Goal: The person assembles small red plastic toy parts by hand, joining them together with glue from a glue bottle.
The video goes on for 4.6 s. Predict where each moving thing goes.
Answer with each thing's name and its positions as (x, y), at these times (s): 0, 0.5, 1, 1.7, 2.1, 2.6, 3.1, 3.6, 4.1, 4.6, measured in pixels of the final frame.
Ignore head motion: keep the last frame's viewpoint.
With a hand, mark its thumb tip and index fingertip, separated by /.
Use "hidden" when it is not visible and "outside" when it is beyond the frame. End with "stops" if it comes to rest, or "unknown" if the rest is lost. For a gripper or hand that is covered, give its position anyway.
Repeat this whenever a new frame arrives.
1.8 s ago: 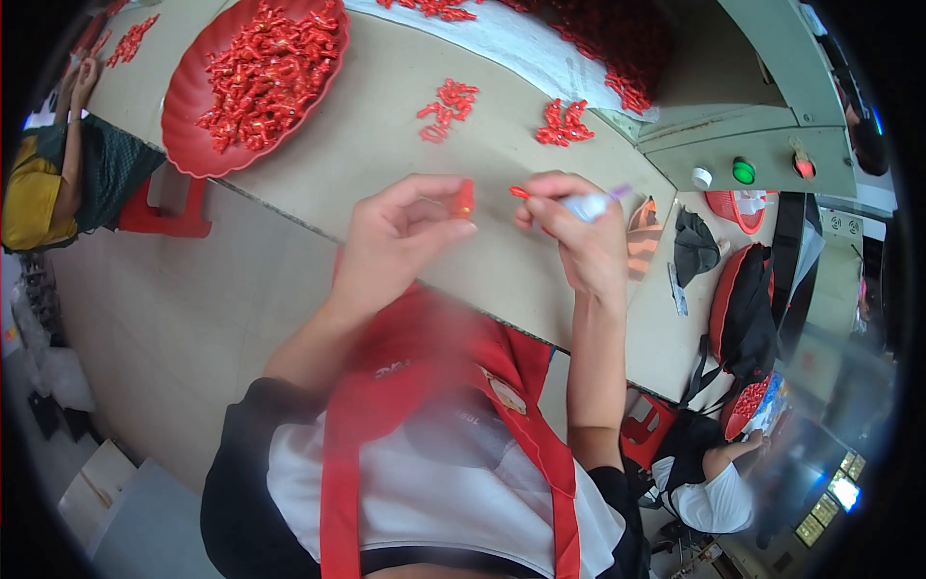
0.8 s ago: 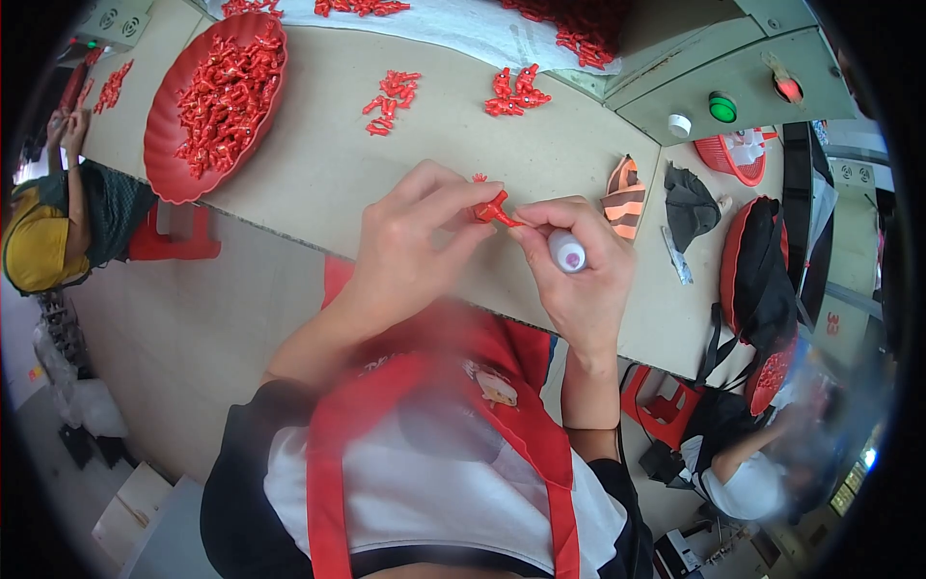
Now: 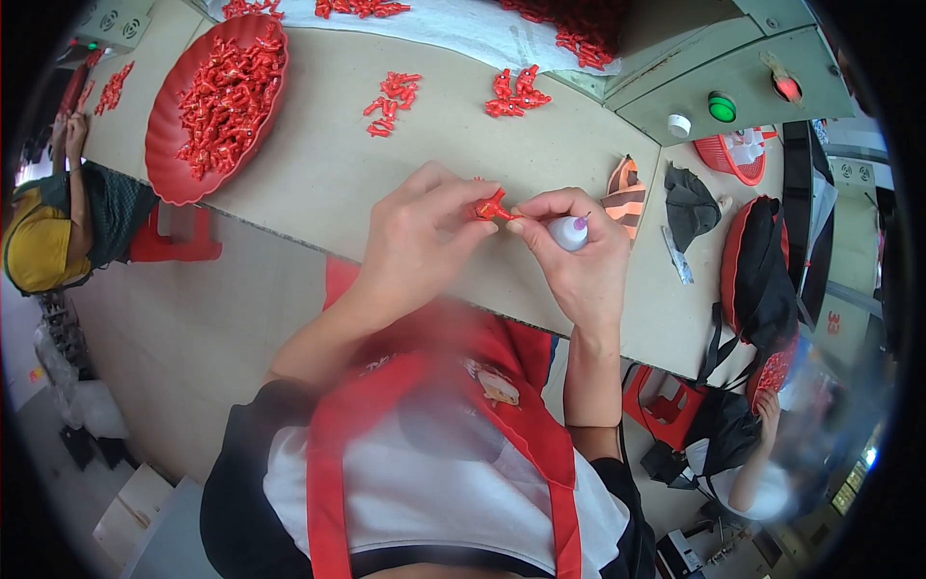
white glue bottle with purple nozzle: (569, 232) (563, 226) (563, 226) (563, 227) (564, 228) (565, 230) (586, 234) (595, 232) (559, 256) (568, 261)
red plastic toy figure body: (491, 207) (488, 205) (489, 206) (489, 205) (489, 205) (491, 204) (499, 199) (492, 185) (496, 197) (497, 202)
small red plastic toy limb: (508, 216) (506, 215) (506, 215) (506, 216) (507, 215) (508, 214) (513, 196) (514, 189) (505, 217) (507, 223)
left hand: (480, 225)/(492, 188) (482, 221)/(491, 188) (484, 221)/(490, 189) (483, 224)/(492, 187) (482, 223)/(491, 186) (484, 221)/(493, 183) (490, 218)/(499, 185) (478, 199)/(492, 173) (483, 214)/(500, 172) (479, 215)/(500, 180)

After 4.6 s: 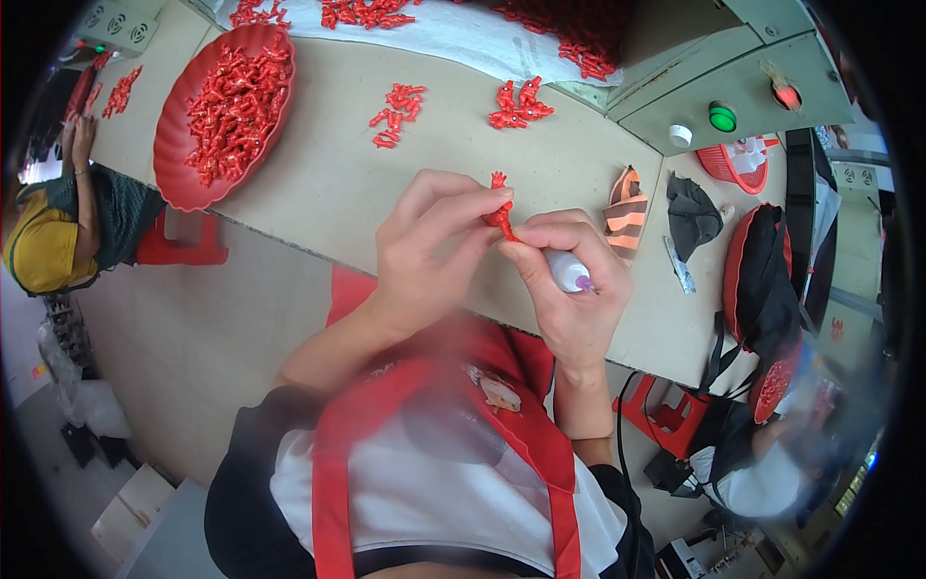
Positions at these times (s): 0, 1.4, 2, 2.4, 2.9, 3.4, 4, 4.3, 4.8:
white glue bottle with purple nozzle: (569, 272) (540, 285) (557, 270) (566, 266) (569, 285) (581, 283) stops
red plastic toy figure body: (499, 214) (487, 222) (501, 216) (505, 216) (496, 218) (492, 213) (473, 202) (476, 203) (481, 203)
small red plastic toy limb: (509, 234) (483, 246) (498, 238) hidden hidden hidden hidden hidden hidden
left hand: (482, 227)/(502, 193) (479, 231)/(483, 204) (481, 244)/(496, 193) (485, 241)/(503, 193) (455, 183)/(500, 189) (451, 179)/(499, 188) (433, 175)/(476, 181) (434, 180)/(481, 181) (437, 177)/(485, 178)
right hand: (510, 245)/(528, 235) (494, 250)/(499, 243) (500, 245)/(516, 234) (500, 247)/(525, 231) (510, 255)/(536, 228) (523, 254)/(553, 225) (525, 254)/(553, 226) (531, 253)/(556, 226) (534, 250)/(556, 224)

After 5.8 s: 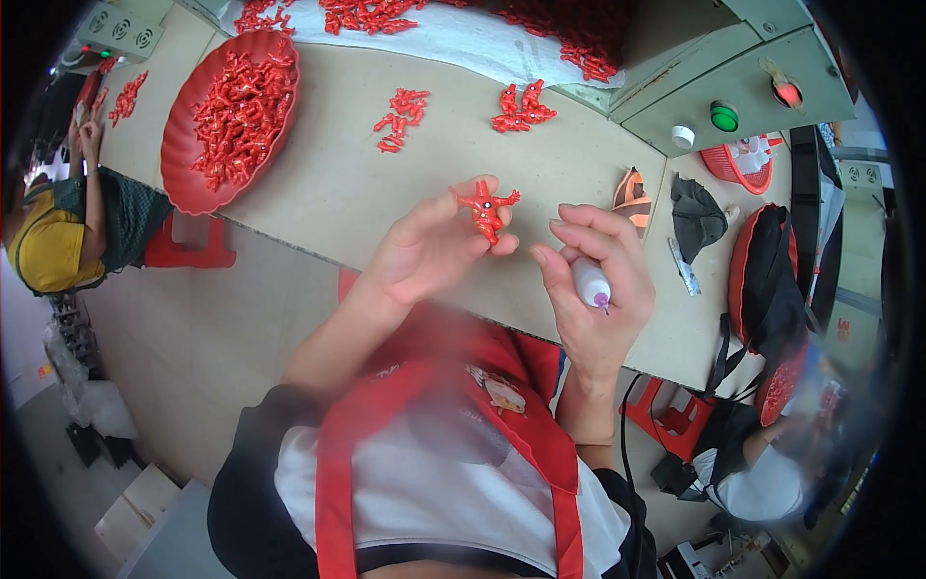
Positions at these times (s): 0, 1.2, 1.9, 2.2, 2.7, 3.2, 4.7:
white glue bottle with purple nozzle: (590, 282) (593, 285) (590, 282) (607, 284) (595, 289) (617, 305) (623, 326)
red plastic toy figure body: (485, 210) (485, 212) (448, 191) (383, 155) hidden hidden hidden
left hand: (441, 189)/(492, 183) (479, 248)/(485, 196) (395, 189)/(448, 158) (381, 179)/(378, 136) (324, 35)/(311, 17) (431, 1)/outside (528, 213)/(548, 185)
right hand: (542, 252)/(561, 229) (544, 254)/(564, 232) (542, 250)/(561, 228) (554, 251)/(572, 231) (553, 260)/(573, 244) (584, 276)/(604, 263) (593, 310)/(635, 284)

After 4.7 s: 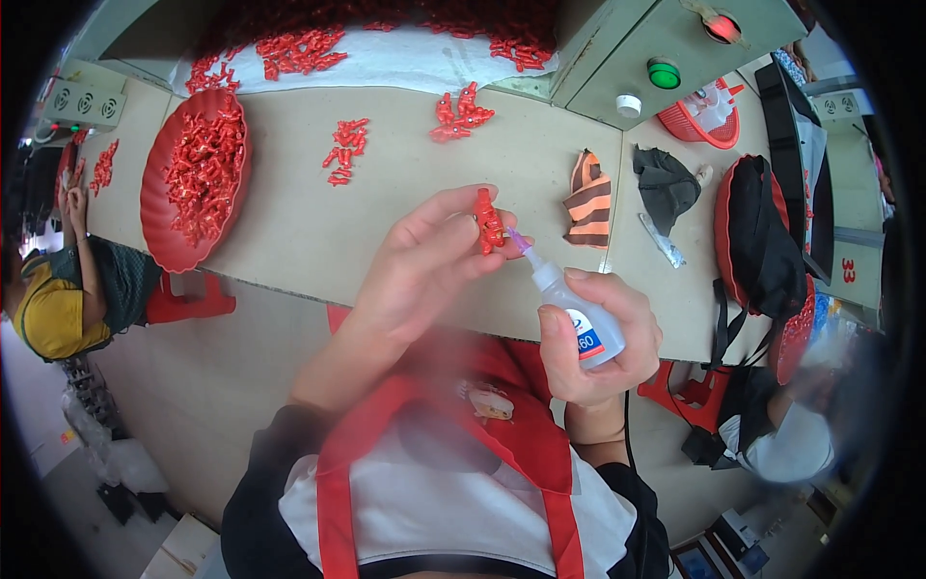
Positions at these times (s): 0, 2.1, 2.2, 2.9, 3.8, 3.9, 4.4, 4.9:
white glue bottle with purple nozzle: (579, 318) (480, 36) (479, 36) (483, 109) (501, 255) (494, 268) (475, 292) (478, 316)
red plastic toy figure body: (489, 223) (358, 206) (355, 207) (384, 207) (441, 213) (441, 213) (445, 222) (454, 232)
left hand: (466, 222)/(487, 188) (336, 211)/(359, 183) (334, 212)/(356, 184) (355, 206)/(378, 181) (420, 219)/(436, 189) (422, 221)/(438, 191) (424, 228)/(440, 198) (435, 247)/(451, 216)
right hand: (546, 307)/(581, 274) (485, 49)/(484, 32) (490, 49)/(488, 34) (442, 128)/(449, 120) (462, 245)/(474, 225) (459, 252)/(471, 232) (474, 260)/(472, 248) (483, 275)/(476, 259)

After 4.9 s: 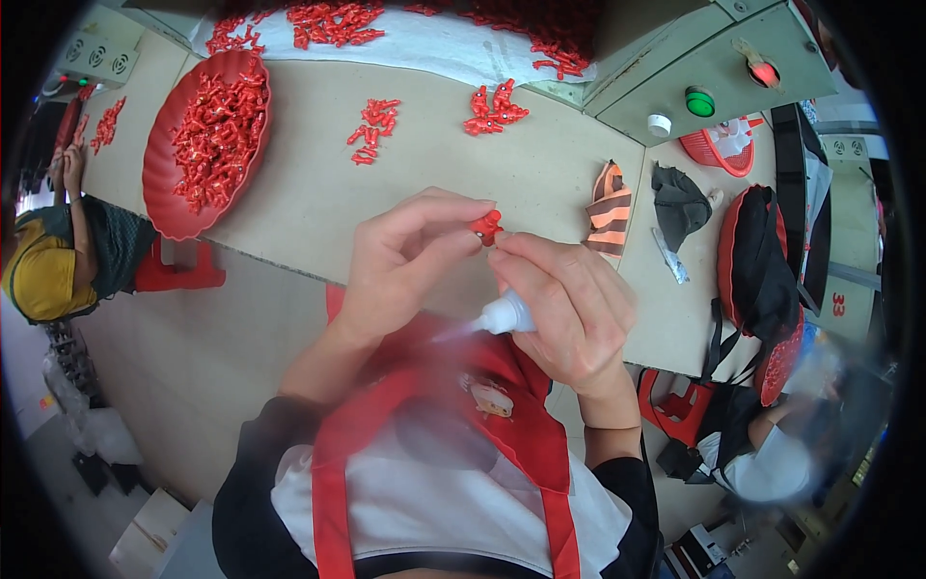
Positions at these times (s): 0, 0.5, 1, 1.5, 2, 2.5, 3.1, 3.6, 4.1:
white glue bottle with purple nozzle: (508, 313) (548, 319) (565, 302) (567, 293) (568, 289) (555, 191) (552, 177) (557, 183) (547, 175)
red plastic toy figure body: (488, 226) (497, 233) (495, 233) (492, 238) (492, 240) (479, 215) (471, 208) (472, 206) (462, 202)
small red plastic toy limb: (496, 233) (510, 252) (509, 251) (510, 251) (508, 252) (493, 201) (489, 191) (495, 187) (484, 188)
left hand: (466, 238)/(487, 209) (476, 235)/(494, 209) (473, 242)/(493, 222) (474, 246)/(492, 228) (473, 252)/(487, 230) (460, 209)/(478, 194) (445, 199)/(477, 194) (444, 196)/(477, 190) (434, 185)/(472, 192)
right hand: (514, 272)/(514, 255) (517, 274)/(533, 264) (521, 271)/(533, 260) (517, 259)/(535, 255) (519, 261)/(530, 255) (509, 205)/(513, 194) (502, 195)/(507, 184) (512, 191)/(512, 175) (501, 187)/(501, 181)

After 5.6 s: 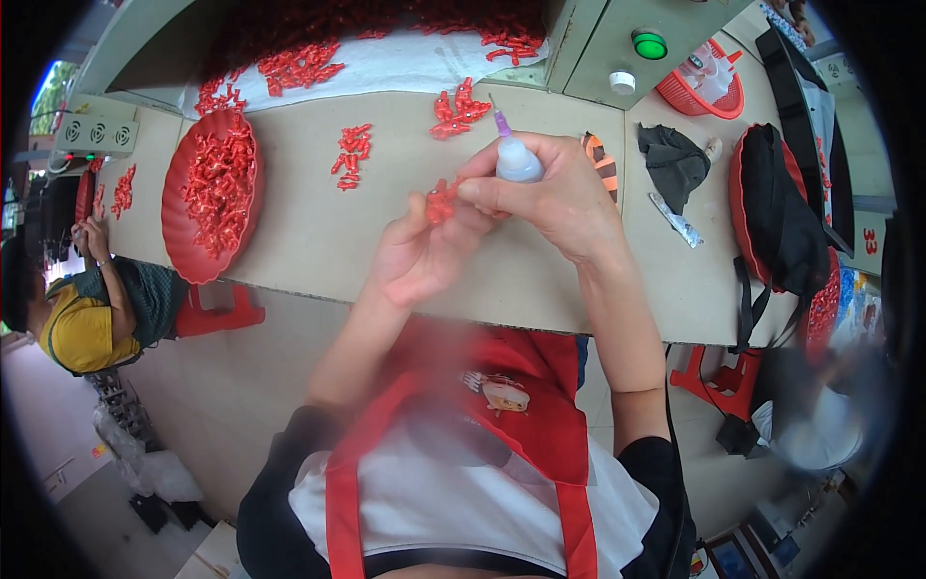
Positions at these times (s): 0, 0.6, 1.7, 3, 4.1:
white glue bottle with purple nozzle: (517, 162) (562, 173) (557, 235) (537, 282) (529, 277)
red plastic toy figure body: (438, 204) (483, 216) (490, 274) (466, 260) (460, 238)
small red plastic toy limb: (454, 188) (498, 196) (499, 258) (477, 265) (476, 253)
left hand: (401, 191)/(473, 181) (455, 224)/(488, 193) (467, 277)/(467, 278) (453, 268)/(465, 275) (449, 249)/(442, 238)
right hand: (469, 190)/(471, 178) (510, 204)/(509, 189) (508, 265)/(511, 249) (494, 273)/(489, 256) (478, 272)/(485, 247)

